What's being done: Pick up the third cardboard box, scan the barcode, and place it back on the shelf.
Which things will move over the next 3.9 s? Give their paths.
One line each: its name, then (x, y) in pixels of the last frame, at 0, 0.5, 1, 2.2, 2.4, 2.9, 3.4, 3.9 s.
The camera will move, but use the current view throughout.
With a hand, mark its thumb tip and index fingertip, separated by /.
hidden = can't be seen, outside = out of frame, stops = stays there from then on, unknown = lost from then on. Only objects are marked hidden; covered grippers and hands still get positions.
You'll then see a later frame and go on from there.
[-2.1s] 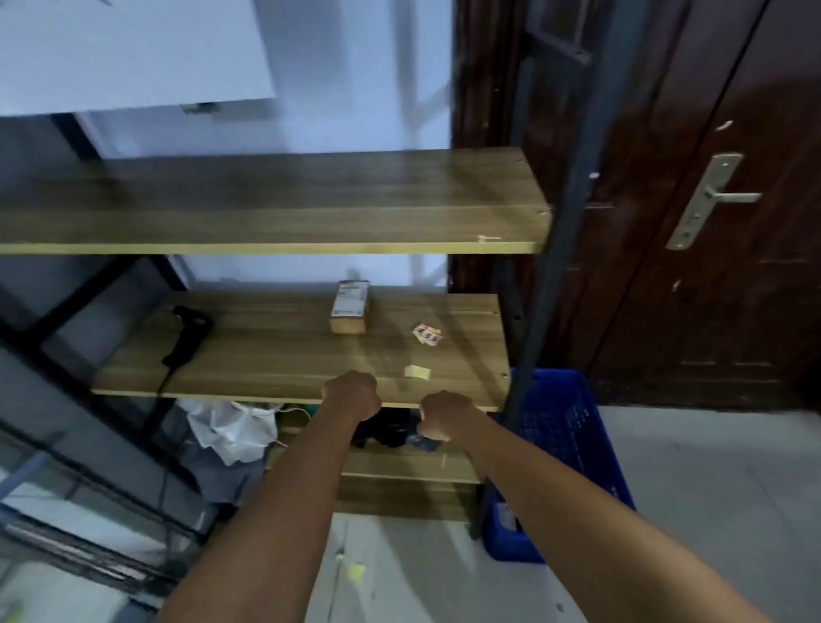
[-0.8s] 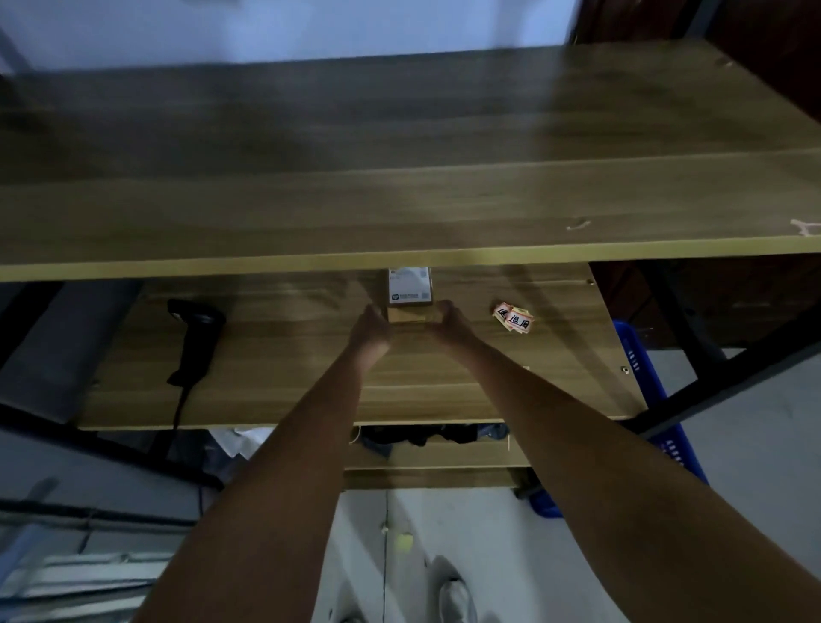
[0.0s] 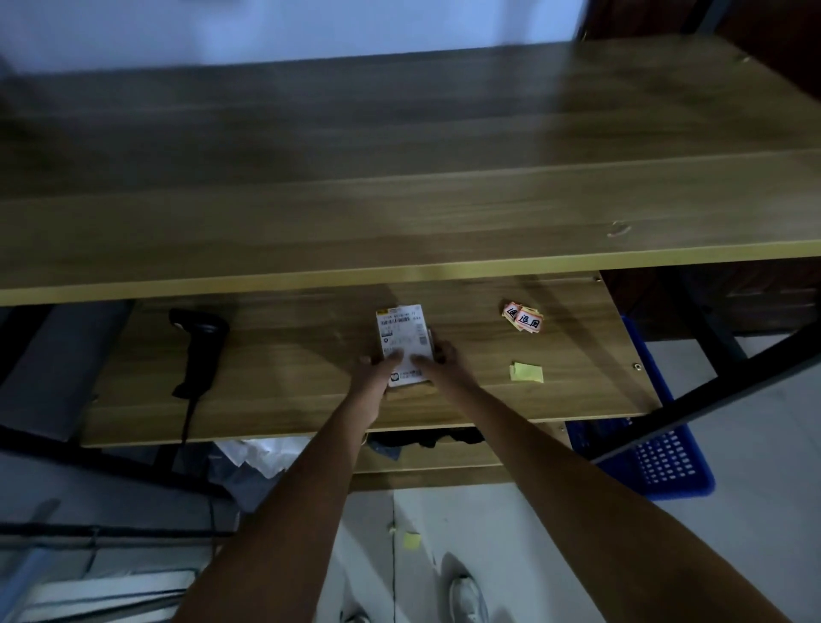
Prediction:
small cardboard box with white label: (405, 344) (278, 386) (50, 446) (205, 420) (241, 411) (258, 409) (263, 403) (229, 406)
black handheld barcode scanner: (201, 349) (201, 349) (201, 349) (273, 406) (264, 433) (278, 436) (277, 430) (274, 409)
left hand: (405, 355)/(397, 354) (296, 383)/(296, 381) (120, 430)/(123, 427) (251, 431)/(254, 414) (282, 421)/(286, 403) (298, 418)/(297, 403) (299, 417)/(299, 403) (263, 411)/(258, 403)
right hand: (408, 356)/(417, 348) (314, 371)/(320, 380) (194, 389)/(217, 374) (247, 430)/(257, 417) (237, 467)/(249, 458) (247, 468)/(263, 463) (248, 463)/(258, 461) (249, 440)/(266, 412)

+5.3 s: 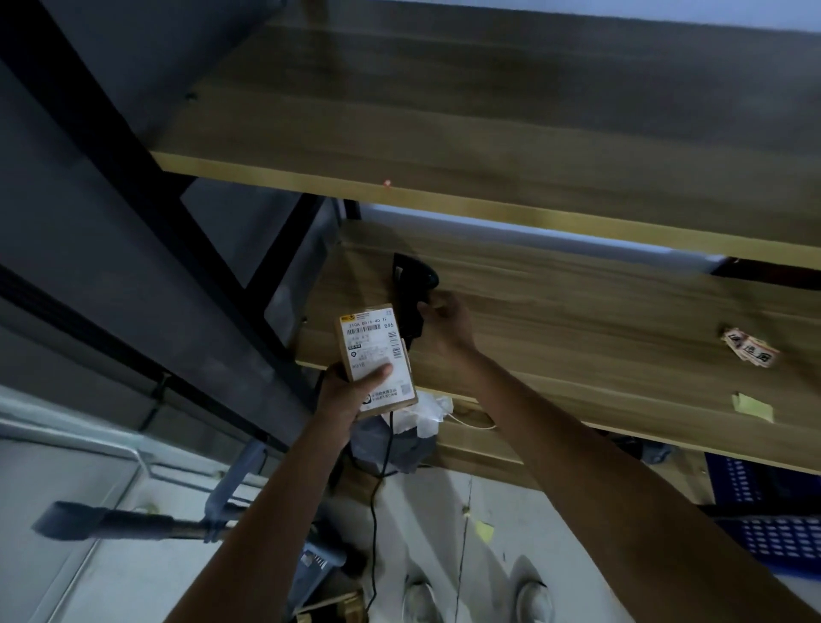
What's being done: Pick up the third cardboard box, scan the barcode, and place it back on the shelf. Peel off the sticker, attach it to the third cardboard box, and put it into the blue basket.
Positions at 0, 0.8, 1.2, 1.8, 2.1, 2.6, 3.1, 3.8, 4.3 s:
small cardboard box with white label: (376, 360) (638, 356) (677, 361) (664, 368) stops
red-bordered white sticker: (756, 352) (756, 352) (756, 352) (756, 352) (756, 352) (756, 352) (756, 352) (791, 358) (670, 377)
left hand: (399, 372)/(386, 363) (611, 362)/(595, 349) (643, 361)/(629, 363) (624, 370)/(611, 372) (624, 370)/(612, 371) (617, 370)/(597, 369) (619, 370)/(595, 371) (623, 361)/(595, 346) (663, 388)/(675, 376)
right hand: (423, 308)/(427, 304) (626, 355)/(629, 342) (653, 364)/(649, 352) (642, 369)/(634, 360) (690, 358)/(683, 365) (793, 355)/(784, 366) (805, 357)/(791, 358) (785, 358)/(775, 358) (692, 373)/(707, 377)

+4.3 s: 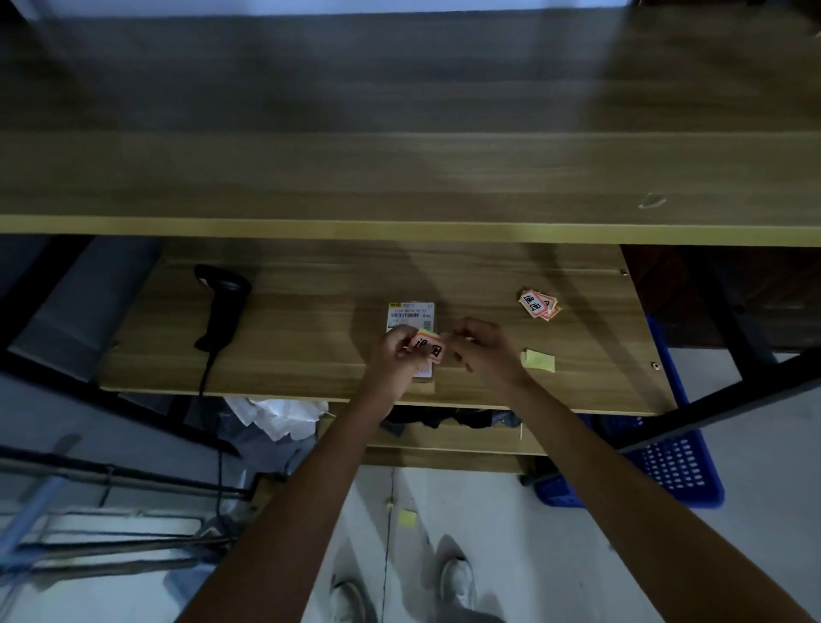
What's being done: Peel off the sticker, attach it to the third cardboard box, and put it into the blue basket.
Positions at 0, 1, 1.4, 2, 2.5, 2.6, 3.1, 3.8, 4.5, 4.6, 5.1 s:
red-bordered white sticker: (427, 346) (427, 342) (422, 349) (429, 352) (422, 349) (417, 354) (413, 354) (424, 307) stops
yellow sticker backing paper: hidden (435, 336) (481, 329) (538, 353) stops
left hand: (423, 357)/(426, 344) (424, 337)/(427, 343) (414, 340)/(415, 344) (422, 344)/(421, 345) (421, 345)/(425, 343) (418, 346)/(422, 344) (407, 337)/(415, 347) (414, 299)/(405, 301) (412, 302)/(404, 304) stops
right hand: (443, 338)/(444, 340) (443, 335)/(441, 342) (497, 329)/(492, 328) (543, 347)/(541, 348) (438, 382)/(437, 357) (432, 374)/(430, 358) (426, 351)/(427, 349) (440, 303)/(446, 299) (438, 309)/(444, 310) stops

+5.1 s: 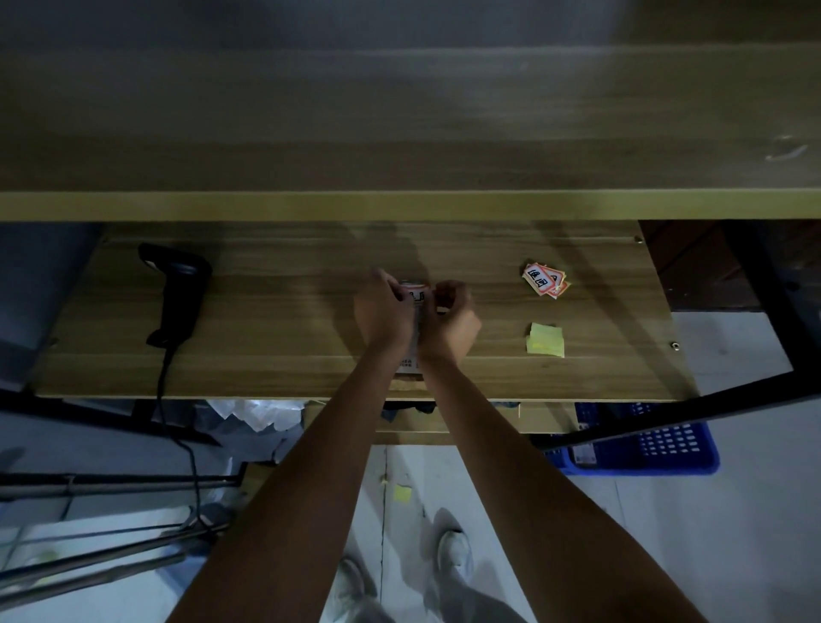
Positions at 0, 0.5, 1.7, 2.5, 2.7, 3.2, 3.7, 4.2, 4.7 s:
small cardboard box with white label: (413, 337) (397, 346) (391, 376) stops
red-bordered white sticker: (414, 293) (406, 306) (402, 323) stops
left hand: (396, 286)/(392, 284) (403, 300)/(369, 300) (374, 314)/(357, 317) (392, 314)/(351, 312) stops
right hand: (432, 291)/(439, 290) (424, 301)/(432, 304) (414, 335)/(417, 319) (399, 309)/(414, 334) (410, 309)/(416, 329) (410, 313)/(421, 338) (418, 315)/(426, 327) (413, 313)/(419, 332) (418, 316)/(421, 326)

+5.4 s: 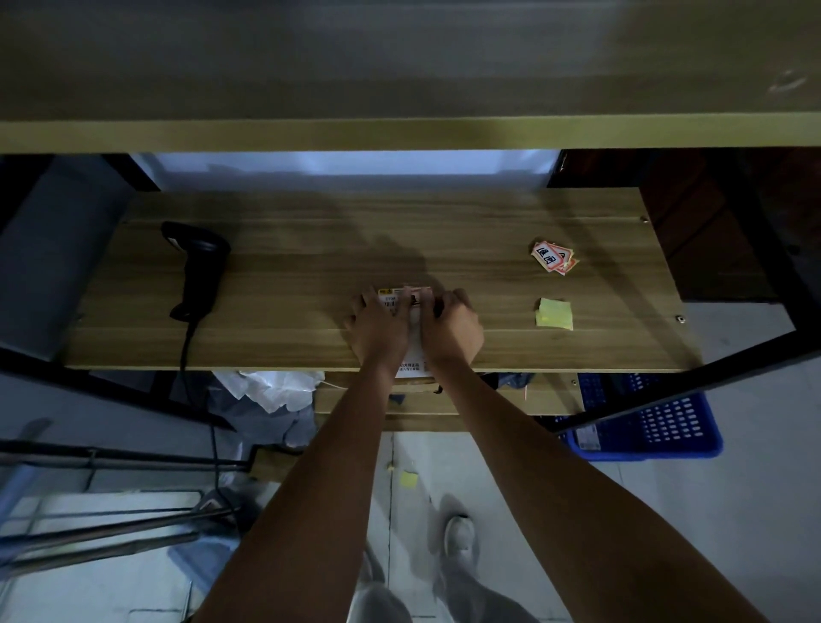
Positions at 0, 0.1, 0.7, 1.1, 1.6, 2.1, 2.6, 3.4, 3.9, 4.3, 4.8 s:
small cardboard box with white label: (413, 339) (412, 338) (413, 338) (410, 339) (408, 337) (393, 330) (448, 361) (742, 450) outside outside (797, 354)
red-bordered white sticker: (414, 297) (415, 299) (414, 299) (411, 299) (418, 299) (406, 286) (474, 316) (787, 409) outside outside (818, 323)
left hand: (403, 290)/(371, 290) (397, 290)/(370, 289) (399, 290)/(367, 290) (382, 297)/(373, 293) (402, 298)/(386, 286) (384, 302)/(380, 285) (450, 329)/(440, 308) (740, 433)/(700, 412) outside/(805, 395) (820, 359)/(801, 360) (777, 343)/(759, 345)
right hand: (432, 288)/(433, 302) (438, 289)/(434, 301) (432, 291)/(434, 304) (425, 287)/(433, 301) (441, 296)/(430, 318) (422, 287)/(418, 299) (467, 355)/(483, 347) (804, 471)/(798, 450) outside outside outside

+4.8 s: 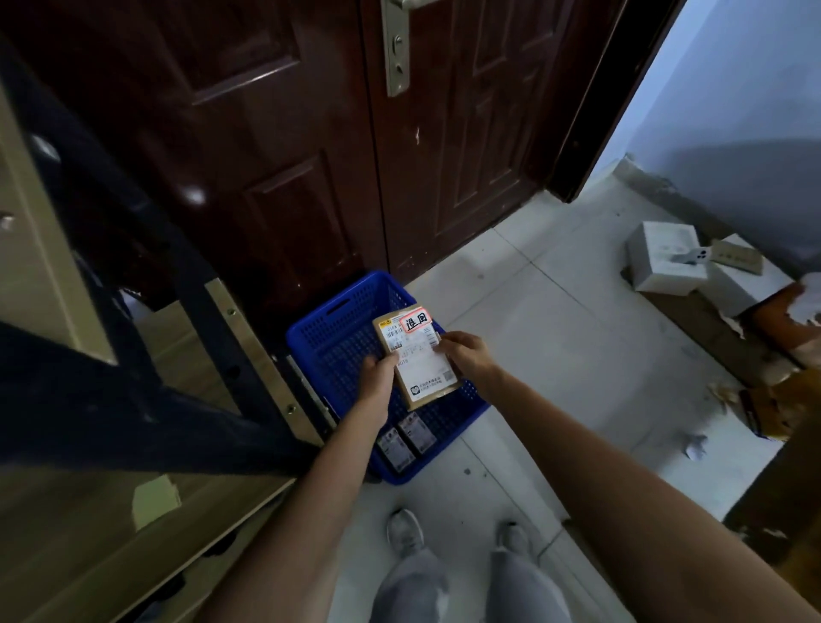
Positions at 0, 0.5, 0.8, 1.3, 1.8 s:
small cardboard box with white label: (416, 356) (432, 367) (432, 380) (425, 397) (434, 409)
red-bordered white sticker: (414, 321) (433, 338) (429, 358) (422, 382) (428, 396)
left hand: (398, 356)/(397, 357) (416, 371)/(422, 375) (420, 388)/(425, 389) (419, 404)/(424, 405) (431, 412)/(431, 410)
right hand: (439, 347)/(436, 343) (452, 360)/(449, 357) (441, 374)/(438, 369) (433, 393)/(431, 388) (436, 402)/(436, 396)

